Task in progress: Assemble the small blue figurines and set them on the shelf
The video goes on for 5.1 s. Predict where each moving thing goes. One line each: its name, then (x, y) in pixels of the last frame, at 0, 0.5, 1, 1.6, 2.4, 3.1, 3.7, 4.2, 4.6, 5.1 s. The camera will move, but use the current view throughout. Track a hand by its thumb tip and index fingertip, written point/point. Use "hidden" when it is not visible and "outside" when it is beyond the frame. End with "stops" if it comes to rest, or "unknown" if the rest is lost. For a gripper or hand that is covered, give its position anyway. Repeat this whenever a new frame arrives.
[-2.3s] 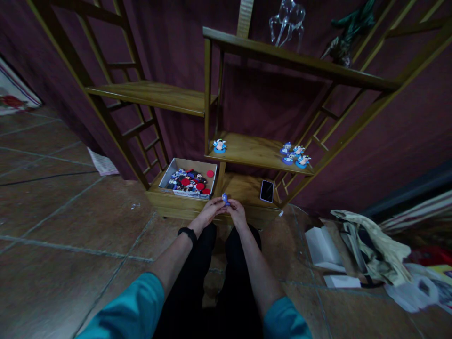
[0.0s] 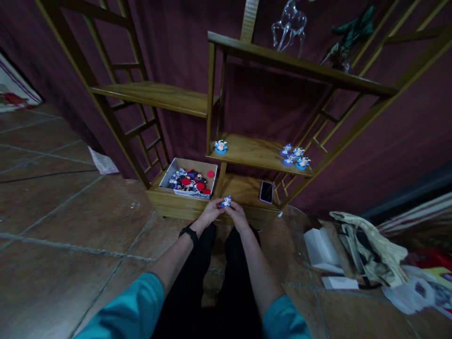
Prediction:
small blue-purple figurine: (226, 202) (227, 202) (230, 200) (229, 201) (232, 203) (229, 202) (226, 203) (245, 167) (266, 143) (266, 144)
left hand: (226, 211)/(228, 201) (225, 210)/(228, 201) (224, 210)/(227, 199) (221, 209)/(225, 200) (223, 208)/(227, 201) (225, 210)/(231, 203) (229, 206)/(227, 203) (252, 169)/(248, 164) (273, 144)/(270, 140) unknown
right hand: (225, 206)/(225, 202) (224, 208)/(224, 203) (228, 206)/(228, 201) (227, 209)/(227, 204) (226, 209)/(226, 203) (226, 206)/(226, 204) (225, 210)/(226, 206) (247, 202)/(244, 198) (247, 202)/(244, 198) (240, 204)/(238, 200)

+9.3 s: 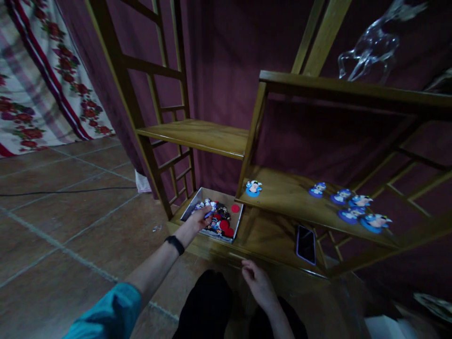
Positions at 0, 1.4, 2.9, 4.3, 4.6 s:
small blue-purple figurine: (209, 212) (253, 260) (249, 257) (249, 259) (250, 262)
round purple figurine base: (208, 216) (269, 261) (259, 259) (255, 260) (255, 265)
left hand: (213, 208)/(211, 207) (253, 260)/(251, 256) (251, 262)/(250, 258) (251, 265)/(252, 257) (252, 266)/(252, 260)
right hand: (245, 271)/(241, 264) (274, 266)/(274, 267) (261, 265)/(260, 263) (259, 269)/(258, 267) (258, 265)/(257, 263)

